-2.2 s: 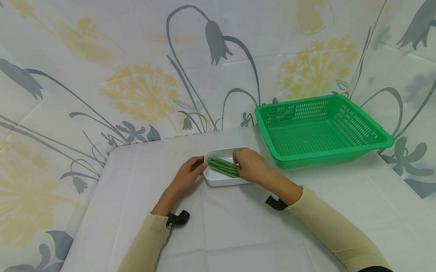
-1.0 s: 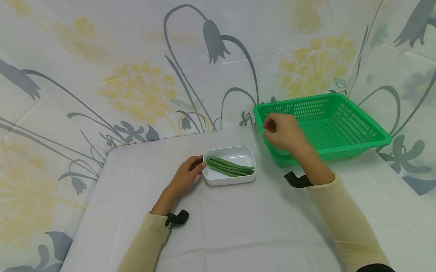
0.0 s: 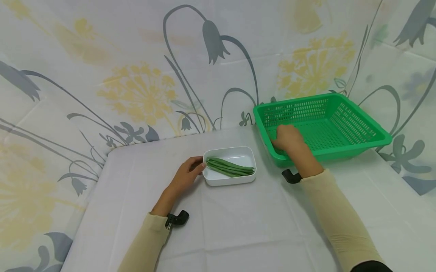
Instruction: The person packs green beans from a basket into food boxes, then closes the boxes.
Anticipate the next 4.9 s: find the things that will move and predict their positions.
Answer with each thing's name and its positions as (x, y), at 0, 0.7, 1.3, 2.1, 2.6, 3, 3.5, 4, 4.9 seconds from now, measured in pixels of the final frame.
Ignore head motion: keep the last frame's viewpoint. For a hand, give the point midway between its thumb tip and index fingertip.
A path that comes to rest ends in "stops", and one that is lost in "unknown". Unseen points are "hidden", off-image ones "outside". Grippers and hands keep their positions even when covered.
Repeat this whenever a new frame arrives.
green bean: hidden hidden hidden (274, 141) (279, 140) (280, 134) (269, 132) (249, 139) (228, 158)

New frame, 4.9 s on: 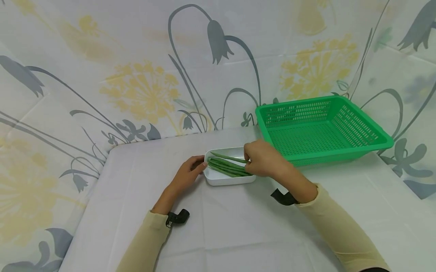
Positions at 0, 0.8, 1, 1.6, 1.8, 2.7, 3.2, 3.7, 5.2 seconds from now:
left hand: (208, 160) (208, 160) (208, 160) (208, 160) (208, 160) (208, 158) (203, 148) (199, 138) (202, 140)
right hand: (251, 164) (246, 170) (247, 171) (250, 170) (250, 170) (241, 150) (242, 136) (250, 133) (248, 137)

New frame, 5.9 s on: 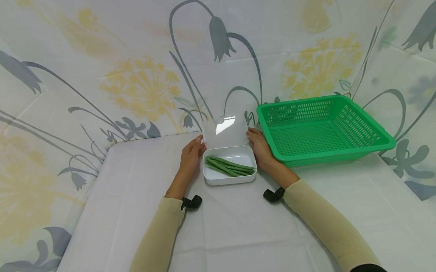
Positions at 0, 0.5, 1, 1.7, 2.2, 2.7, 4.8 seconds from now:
translucent plastic lid: (225, 132) (223, 131) (221, 131) (221, 130) (223, 134) (222, 143) (228, 162)
left hand: (203, 138) (201, 137) (201, 138) (199, 135) (196, 134) (196, 140) (206, 158)
right hand: (251, 132) (250, 129) (249, 129) (251, 126) (252, 128) (251, 136) (255, 161)

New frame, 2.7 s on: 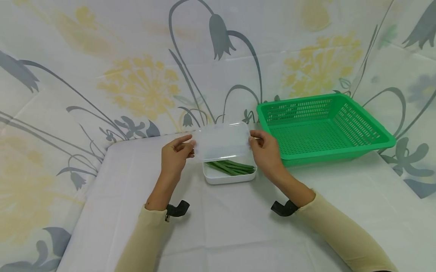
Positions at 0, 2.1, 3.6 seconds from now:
translucent plastic lid: (222, 142) (228, 161) hidden
left hand: (196, 139) (206, 157) unknown
right hand: (251, 135) (255, 160) unknown

